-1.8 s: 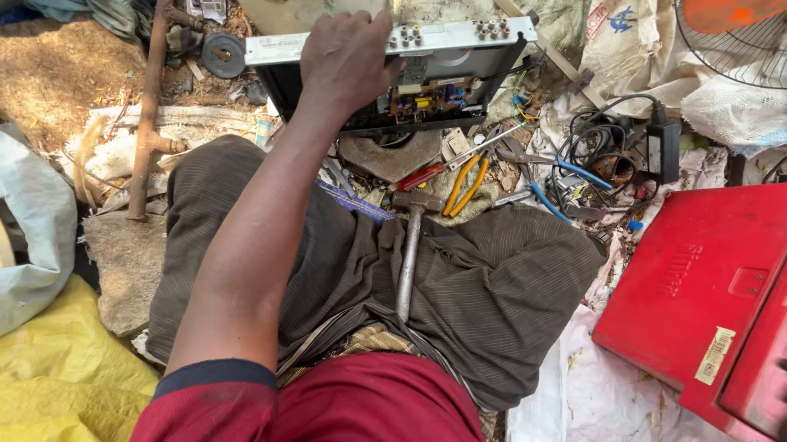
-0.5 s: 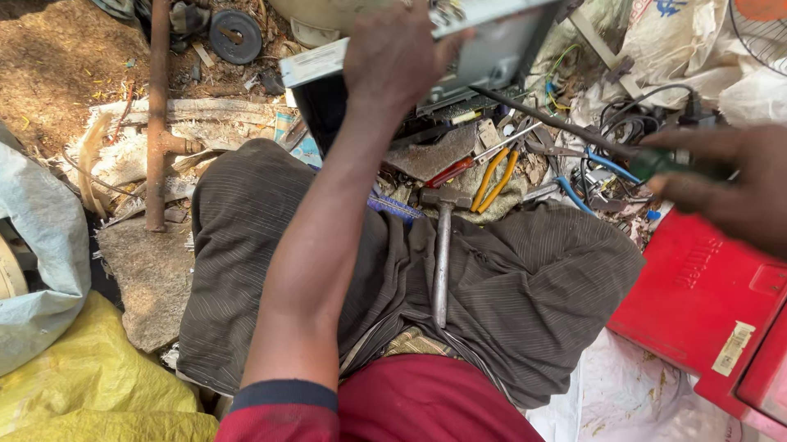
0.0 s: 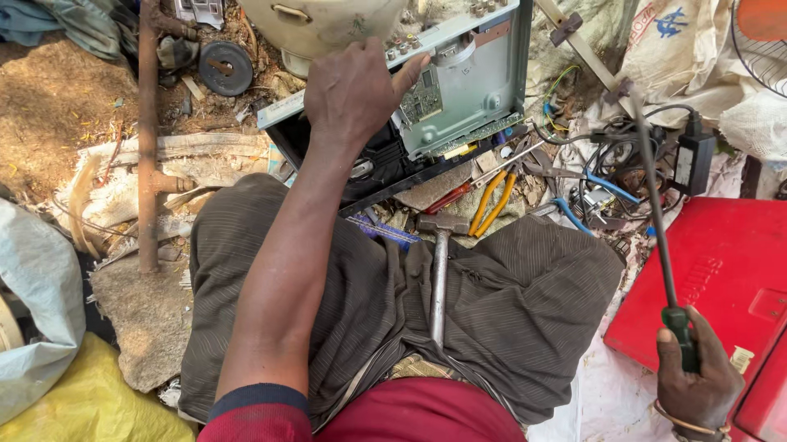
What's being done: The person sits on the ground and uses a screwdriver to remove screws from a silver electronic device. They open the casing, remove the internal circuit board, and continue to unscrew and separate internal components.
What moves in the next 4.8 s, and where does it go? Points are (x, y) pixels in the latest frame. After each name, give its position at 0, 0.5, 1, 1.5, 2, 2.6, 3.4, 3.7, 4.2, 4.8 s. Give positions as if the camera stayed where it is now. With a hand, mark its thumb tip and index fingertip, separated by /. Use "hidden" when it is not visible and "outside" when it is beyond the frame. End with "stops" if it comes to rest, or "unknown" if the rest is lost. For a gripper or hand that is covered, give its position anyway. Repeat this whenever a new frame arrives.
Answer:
silver DVD player chassis: (400, 104) (438, 103) (441, 109) (446, 113) (408, 105) (401, 116) (378, 99) (396, 100) stops
long green-handled screwdriver: (660, 239) (618, 234) stops
brown circuit board with green underside: (473, 140) (487, 136) (478, 148) (493, 135) (591, 177) (538, 190) (599, 258) (543, 232) (445, 199) (413, 197)
small green circuit board: (421, 96) hidden hidden hidden (419, 96) (411, 94) (383, 68) (396, 75) stops
left hand: (428, 58)/(370, 71) (464, 98)/(405, 78) (464, 112)/(408, 89) (469, 114)/(413, 91) (419, 66)/(372, 50) (474, 189)/(472, 140) (467, 157)/(456, 101) (490, 186)/(473, 142) (411, 215)/(399, 167) (359, 184)/(354, 164)
right hand: (659, 329)/(684, 315) (486, 200)/(517, 163) (444, 177)/(465, 139) (508, 129)/(514, 127) (629, 194)/(617, 182) (571, 185)/(557, 176) (602, 287)/(598, 258) (545, 262)/(538, 251) (462, 222)/(452, 218) (537, 195)/(554, 151)

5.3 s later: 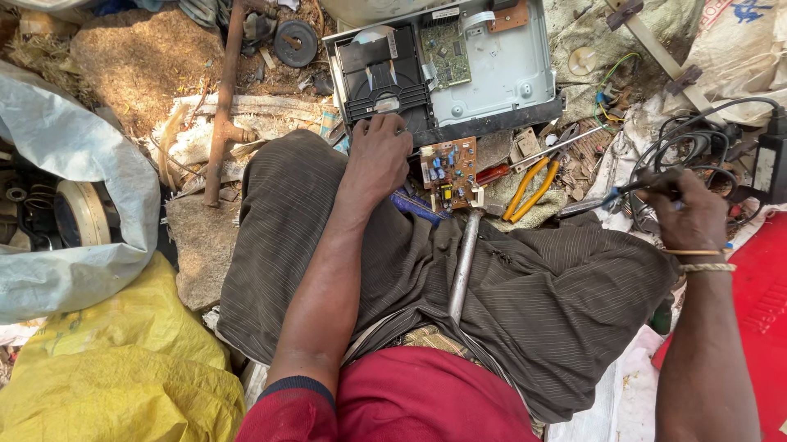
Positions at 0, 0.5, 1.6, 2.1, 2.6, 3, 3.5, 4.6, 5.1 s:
brown circuit board with green underside: (450, 176) (465, 168) (467, 183) (476, 168) (476, 168) (462, 172) (424, 173) hidden hidden
blue-handled metal snips: (646, 190) (488, 270) (459, 225) (562, 174) (606, 172) (589, 156) stops
left hand: (400, 158)/(404, 149) (435, 149)/(438, 139) (463, 163)/(459, 154) (353, 186)/(355, 169) (116, 427)/(113, 425) (170, 370)/(145, 362) (275, 363)/(265, 372) (277, 184)/(271, 191) (254, 175)/(248, 181)
right hand: (642, 194)/(662, 191) (505, 271)/(493, 217) (460, 226)/(447, 207) (557, 185)/(546, 150) (612, 122)/(654, 105) (491, 152)/(508, 136) (441, 165)/(471, 129) outside (498, 217)/(494, 208)

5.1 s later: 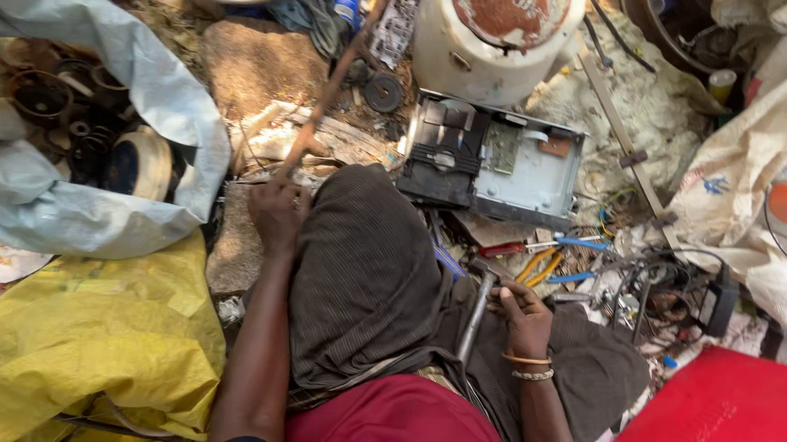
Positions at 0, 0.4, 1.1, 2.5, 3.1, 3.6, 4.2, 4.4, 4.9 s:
silver DVD player chassis: (492, 160) (493, 161) (512, 176) (486, 174) (499, 184) (495, 196) stops
red-handled screwdriver: (535, 246) (535, 246) (535, 246) (529, 275) (541, 295) (587, 205) (581, 184) stops
small green circuit board: (499, 149) (503, 148) (517, 160) (501, 161) (508, 174) (515, 186) stops
left hand: (304, 188)/(295, 192) (447, 139)/(421, 112) (449, 142)/(405, 120) (442, 122)/(407, 118) (471, 157)/(419, 112) (514, 204)/(522, 197) (512, 204)/(517, 200) (512, 204)/(517, 200) (517, 214)/(523, 206)
right hand: (506, 290)/(503, 282) (552, 240)/(562, 236) (585, 218)/(582, 219) (508, 277)/(497, 251) (534, 291)/(527, 279) (578, 208)/(643, 195) (573, 190)/(630, 173) (568, 190)/(623, 173) (578, 184)/(616, 172)

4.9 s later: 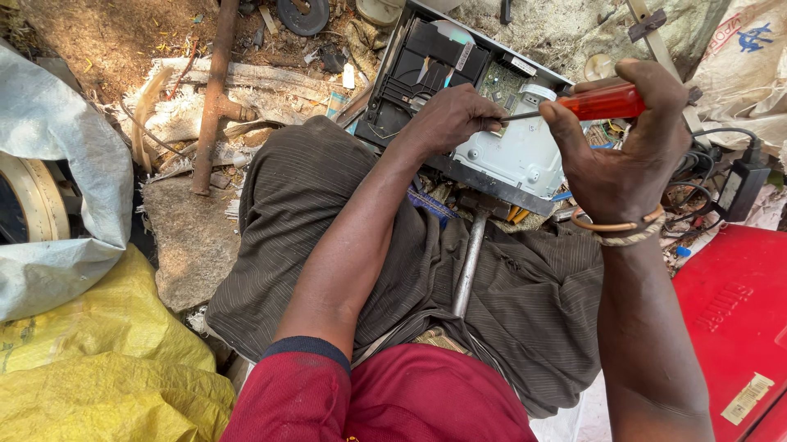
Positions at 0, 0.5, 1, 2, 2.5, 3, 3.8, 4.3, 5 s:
silver DVD player chassis: (470, 110) (471, 111) (462, 108) (472, 111) (472, 110) (458, 132) stops
red-handled screwdriver: (568, 109) (572, 105) (564, 112) (567, 125) (628, 131) (607, 76) (585, 85) (584, 78) (567, 87)
small green circuit board: (498, 91) (501, 90) (498, 84) (499, 97) (498, 101) (486, 132) (485, 137) stops
left hand: (501, 130)/(508, 118) (503, 130)/(509, 120) (504, 125)/(510, 115) (464, 120)/(475, 122) (467, 114)/(472, 118) (500, 95)/(499, 89) (505, 107)/(505, 97) (504, 108)/(502, 102) (532, 106)/(535, 87)
right hand: (573, 101)/(626, 77) (675, 74)/(621, 105) (525, 110)/(540, 100) (513, 120)/(528, 105) (578, 118)/(591, 104) (552, 83)/(566, 73) (534, 87)/(551, 75) (706, 36)/(662, 57) (537, 87)/(561, 60)

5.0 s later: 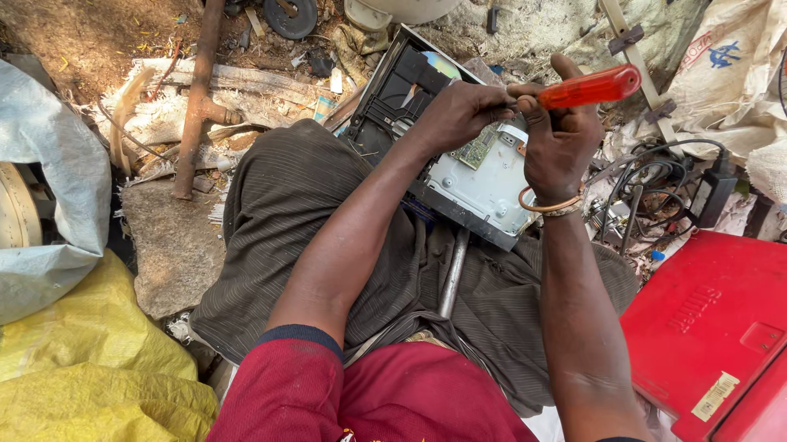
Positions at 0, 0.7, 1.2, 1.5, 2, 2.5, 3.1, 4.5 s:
red-handled screwdriver: (553, 97) (571, 93) (606, 132) (673, 227) (581, 195) (564, 207) (549, 215) (547, 219)
small green circuit board: (476, 145) (475, 139) (468, 142) (466, 138) (467, 120) (467, 120) (473, 126) (465, 115)
left hand: (519, 114)/(522, 94) (475, 110)/(486, 95) (474, 106)/(462, 110) (474, 103)/(465, 104) (280, 107)/(296, 137) (276, 112)/(215, 91) (466, 157)/(480, 106) (452, 183)/(437, 206)
right hand: (524, 96)/(547, 70) (516, 103)/(532, 84) (547, 122)/(559, 110) (639, 182)/(645, 182) (577, 187)/(573, 182) (568, 196)/(561, 187) (541, 178)/(556, 176) (497, 186)/(506, 178)

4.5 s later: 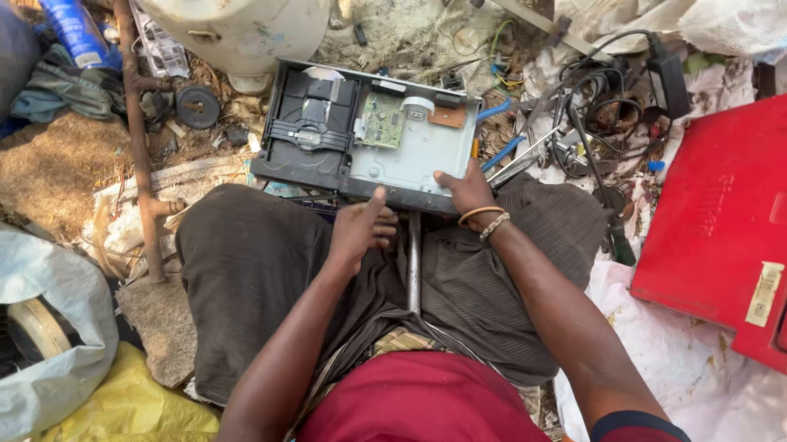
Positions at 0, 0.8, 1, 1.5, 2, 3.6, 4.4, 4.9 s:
silver DVD player chassis: (366, 138) (344, 124) (388, 84) (378, 81) (401, 75) hidden (393, 55) (369, 66)
long green-handled screwdriver: (599, 178) (594, 174) (596, 177) (639, 175) (657, 145) (498, 199) (620, 183) (620, 183)
small green circuit board: (381, 120) (358, 131) (361, 126) (368, 114) hidden hidden (387, 117) (385, 127)
left hand: (379, 185)/(386, 209) (340, 139)/(317, 132) (382, 110)/(361, 84) (358, 60)/(316, 67) (389, 71)/(347, 74) unknown
right hand: (431, 169)/(444, 158) (596, 217)/(622, 203) (597, 223)/(628, 203) (651, 233)/(667, 229) (772, 202)/(785, 169) (551, 269)/(552, 243) (355, 161)/(365, 112) (363, 156)/(363, 100)

